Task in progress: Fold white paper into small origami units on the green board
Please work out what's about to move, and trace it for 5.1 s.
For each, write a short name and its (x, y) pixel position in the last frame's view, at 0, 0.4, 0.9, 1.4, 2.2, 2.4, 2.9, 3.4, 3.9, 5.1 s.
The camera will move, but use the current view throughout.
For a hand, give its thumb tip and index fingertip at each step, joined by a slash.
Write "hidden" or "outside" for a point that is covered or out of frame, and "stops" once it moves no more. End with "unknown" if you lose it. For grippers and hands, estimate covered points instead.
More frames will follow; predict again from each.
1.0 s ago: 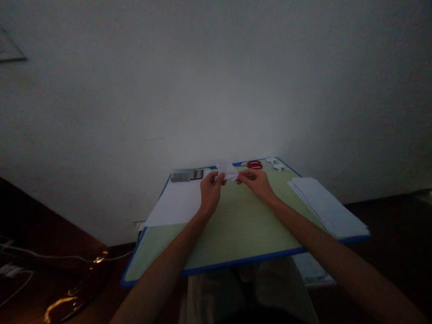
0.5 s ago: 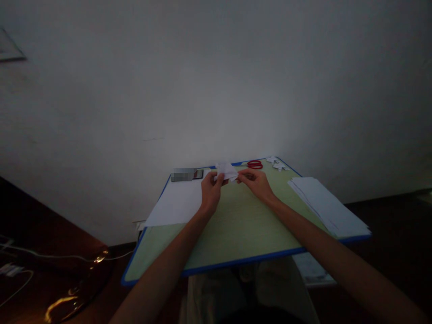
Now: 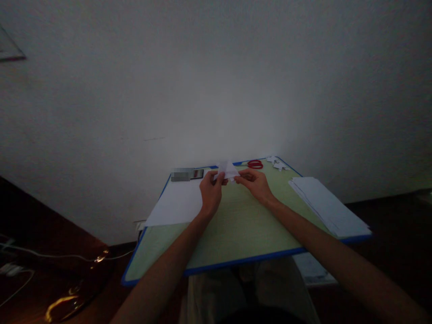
right hand: (234, 179)/(237, 175) (235, 177)/(237, 175) (237, 175)/(235, 174) (241, 171)/(240, 168) (234, 178)/(238, 169) (234, 177)/(238, 171) (235, 175)/(236, 176) (235, 175)/(235, 177) (237, 173)/(237, 180) (239, 173)/(239, 169)

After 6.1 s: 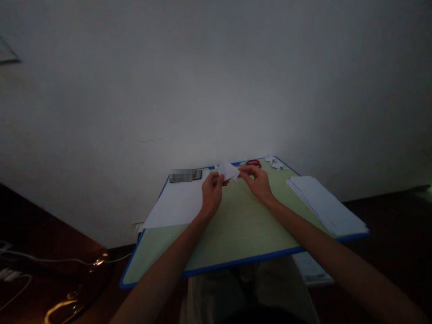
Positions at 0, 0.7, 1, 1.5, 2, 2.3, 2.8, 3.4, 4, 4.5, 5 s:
folded white origami paper: (228, 171) (227, 171) (229, 170) (228, 171) (228, 171) (228, 172) (234, 177) (235, 179) (234, 181) (234, 177) (231, 172)
left hand: (225, 174)/(223, 176) (224, 173)/(222, 174) (227, 174)/(223, 175) (230, 176)/(223, 176) (228, 175)/(223, 176) (229, 176)/(223, 176) (233, 177)/(229, 181) (234, 180)/(231, 183) (232, 178)/(227, 181) stops
right hand: (240, 172)/(238, 170) (234, 178)/(237, 165) (234, 177)/(238, 163) (238, 175)/(236, 164) (238, 174)/(236, 162) (238, 174)/(236, 164) (238, 172)/(239, 168) (237, 173)/(240, 174) (236, 175)/(238, 177) (243, 169)/(247, 160) (233, 178)/(235, 180)

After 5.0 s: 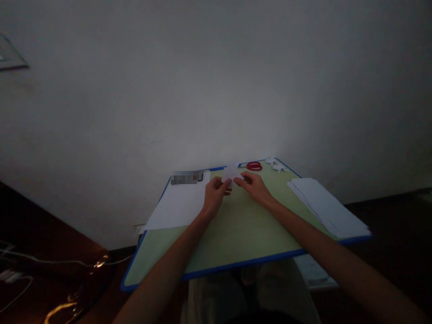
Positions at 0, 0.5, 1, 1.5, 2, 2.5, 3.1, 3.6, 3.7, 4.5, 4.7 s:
folded white origami paper: (232, 174) (230, 178) (232, 182) (235, 185) (232, 185) (230, 184) (228, 184) (229, 184) (229, 183) (232, 171) (232, 170)
left hand: (232, 180)/(227, 184) (232, 181)/(230, 194) (228, 177)/(226, 179) (234, 183)/(232, 183) (230, 180)/(227, 181) (230, 181)/(229, 181) (230, 182)/(227, 182) (234, 185)/(231, 185) (232, 183)/(230, 184) (225, 176)/(223, 170) (232, 180)/(226, 171)
right hand: (234, 180)/(235, 182) (234, 180)/(235, 179) (236, 179)/(235, 170) (235, 178)/(238, 167) (242, 173)/(241, 166) (240, 188)/(229, 179) (235, 190)/(231, 191) (233, 194)/(230, 193) (233, 190)/(231, 188) (238, 178)/(237, 176) (238, 178)/(236, 174)

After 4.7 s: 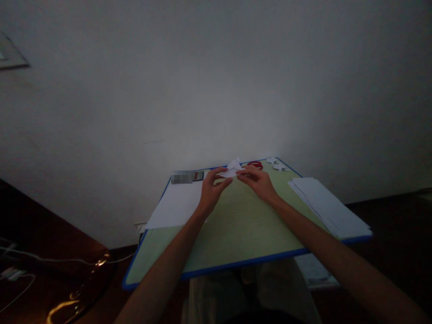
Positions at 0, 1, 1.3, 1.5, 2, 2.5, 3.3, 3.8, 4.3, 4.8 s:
folded white origami paper: (232, 169) (237, 179) (235, 179) (233, 177) (232, 177) (230, 179) (234, 174) stops
left hand: (232, 179)/(226, 170) (236, 185)/(234, 179) (239, 192)/(238, 179) (238, 186)/(237, 182) (236, 182)/(233, 183) (237, 184)/(234, 184) (232, 178)/(229, 179) (231, 178)/(227, 173) stops

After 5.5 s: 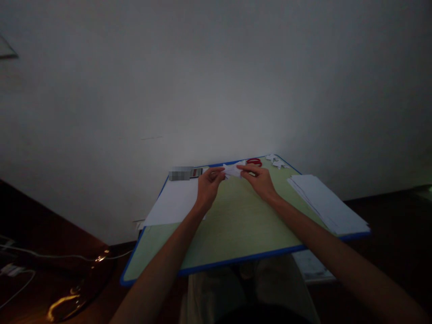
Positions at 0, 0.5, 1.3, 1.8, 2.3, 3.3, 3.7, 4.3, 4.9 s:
left hand: (227, 174)/(225, 170) (226, 173)/(224, 170) (228, 173)/(217, 166) (234, 177)/(233, 177) (235, 178)/(233, 177) (239, 184)/(234, 182) (239, 184)/(235, 181) (236, 181)/(230, 175) (231, 175)/(230, 178)

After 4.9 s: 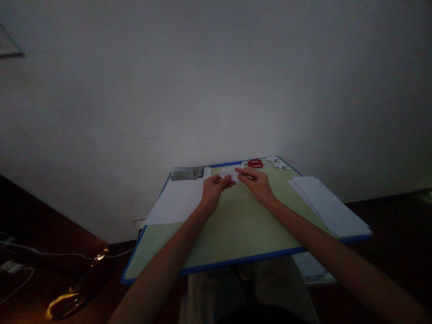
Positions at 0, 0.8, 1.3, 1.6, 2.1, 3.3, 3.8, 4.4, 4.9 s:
left hand: (232, 175)/(231, 178) (228, 172)/(234, 176) (227, 170)/(232, 178) (224, 170)/(231, 178) (227, 172)/(225, 166) (227, 172)/(224, 171) (226, 171)/(224, 171) (226, 171)/(224, 170) (227, 173)/(218, 168)

